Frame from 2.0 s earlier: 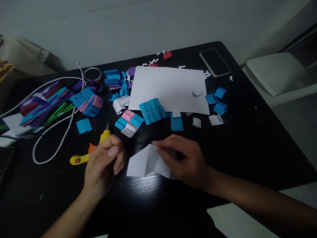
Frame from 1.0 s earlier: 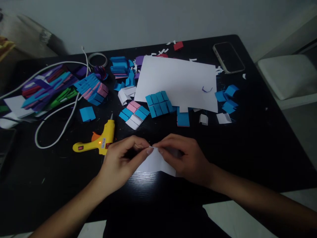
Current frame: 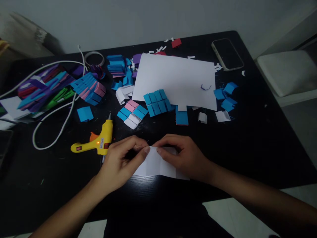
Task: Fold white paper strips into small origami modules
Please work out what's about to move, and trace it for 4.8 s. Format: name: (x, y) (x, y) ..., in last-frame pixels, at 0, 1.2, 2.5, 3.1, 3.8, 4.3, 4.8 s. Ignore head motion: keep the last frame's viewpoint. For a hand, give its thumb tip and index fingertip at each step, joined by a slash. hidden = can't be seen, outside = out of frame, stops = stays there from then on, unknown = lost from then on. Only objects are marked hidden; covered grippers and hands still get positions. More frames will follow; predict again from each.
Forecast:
white folded paper piece: (157, 163) (152, 152) (152, 145) (151, 155) (147, 146) (152, 150) (151, 157)
left hand: (147, 149)/(148, 152) (145, 144)/(146, 145) (143, 138)/(142, 139) (150, 146)/(150, 143) (130, 132)/(146, 141) (152, 149)/(151, 150) (153, 151)/(155, 147)
right hand: (158, 150)/(151, 150) (156, 145)/(157, 140) (161, 136)/(159, 136) (160, 139)/(158, 137) (157, 149)/(157, 143) (155, 145)/(156, 147) (153, 151)/(155, 151)

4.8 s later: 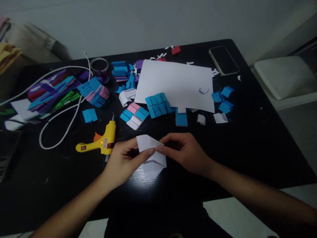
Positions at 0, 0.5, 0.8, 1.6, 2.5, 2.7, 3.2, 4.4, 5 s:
white folded paper piece: (152, 156) (153, 159) (156, 159) (161, 163) (153, 140) (153, 150) (151, 162) (140, 140) (157, 144)
left hand: (155, 150)/(156, 147) (153, 150)/(155, 150) (154, 153)/(147, 160) (151, 151)/(151, 154) (143, 137)/(142, 138) (150, 146)/(149, 137) (153, 150)/(153, 151) (125, 138)/(127, 135) (144, 145)/(141, 141)
right hand: (155, 150)/(156, 150) (155, 149)/(156, 150) (155, 148)/(157, 149) (155, 151)/(155, 154) (158, 146)/(159, 136) (156, 153)/(158, 148) (154, 152)/(154, 154) (172, 127)/(159, 134) (158, 149)/(159, 130)

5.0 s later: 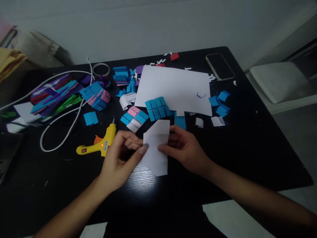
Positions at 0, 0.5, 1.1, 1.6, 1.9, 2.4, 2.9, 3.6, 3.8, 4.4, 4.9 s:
white folded paper piece: (157, 147) (158, 162) (156, 160) (158, 161) (161, 162) (161, 159) (161, 160) (149, 156) (150, 153) (154, 154) (153, 155)
left hand: (144, 148)/(141, 143) (148, 149)/(150, 147) (147, 154)/(149, 151) (150, 148)/(151, 150) (151, 149)/(152, 154) (150, 149)/(151, 149) (147, 146)/(150, 149) (150, 148)/(143, 138) (151, 150)/(145, 138) (140, 146)/(152, 149) (150, 149)/(149, 143)
right hand: (158, 151)/(159, 133) (158, 149)/(155, 145) (155, 154)/(155, 143) (154, 157)/(155, 144) (154, 156)/(155, 148) (156, 146)/(157, 146) (157, 146)/(158, 145) (151, 164)/(150, 147) (154, 149)/(155, 145) (164, 140)/(159, 143) (155, 148)/(155, 140)

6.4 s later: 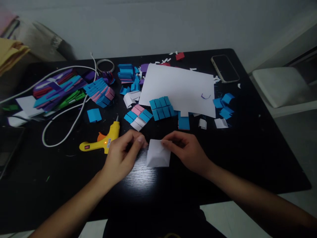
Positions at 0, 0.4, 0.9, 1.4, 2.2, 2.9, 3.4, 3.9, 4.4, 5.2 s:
white folded paper piece: (158, 153) (159, 140) (156, 139) (156, 141) (157, 142) (157, 143) (159, 144) (160, 147) (158, 147) (154, 145)
left hand: (142, 137)/(145, 143) (152, 145)/(144, 137) (151, 144)/(143, 136) (151, 145)/(153, 141) (151, 149)/(153, 145) (151, 146)/(151, 144) (156, 145)/(149, 136) (156, 147)/(157, 147) (155, 148)/(154, 151) (153, 147)/(153, 149)
right hand: (160, 142)/(161, 142) (165, 138)/(165, 125) (162, 143)/(164, 135) (162, 145)/(162, 140) (159, 150)/(161, 141) (160, 146)/(163, 141) (159, 146)/(163, 133) (158, 149)/(160, 144) (157, 152)/(159, 150) (158, 152)/(160, 145)

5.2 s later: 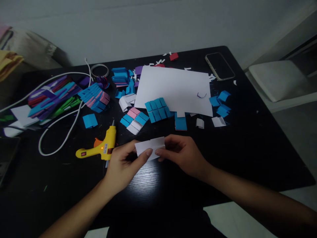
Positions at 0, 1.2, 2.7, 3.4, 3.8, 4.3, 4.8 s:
white folded paper piece: (151, 148) (152, 142) (151, 140) (153, 150) stops
left hand: (150, 150)/(150, 152) (142, 144)/(142, 147) (147, 147)/(139, 131) (149, 153)/(148, 142) (146, 151)/(147, 147) (147, 150)/(149, 146) (148, 151)/(152, 150)
right hand: (154, 156)/(156, 149) (162, 140)/(159, 140) (160, 144)/(160, 128) (156, 152)/(153, 148) (158, 151)/(157, 145) (158, 149)/(157, 145) (156, 155)/(155, 146)

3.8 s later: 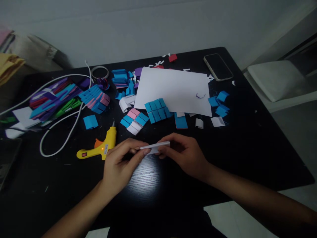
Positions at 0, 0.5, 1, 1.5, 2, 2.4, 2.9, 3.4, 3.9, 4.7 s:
left hand: (146, 151)/(148, 147) (147, 150)/(149, 146) (148, 151)/(152, 150) (151, 153)/(153, 152) (151, 153)/(154, 151) (152, 154)/(155, 153) (150, 154)/(154, 153) (149, 152)/(152, 151) (145, 148)/(147, 147) (142, 146)/(143, 146)
right hand: (158, 151)/(157, 145) (158, 149)/(157, 145) (156, 155)/(155, 146) (155, 155)/(155, 149) (156, 154)/(156, 148) (156, 156)/(155, 150) (157, 154)/(155, 149) (158, 150)/(157, 147) (161, 143)/(161, 141) (161, 142)/(160, 141)

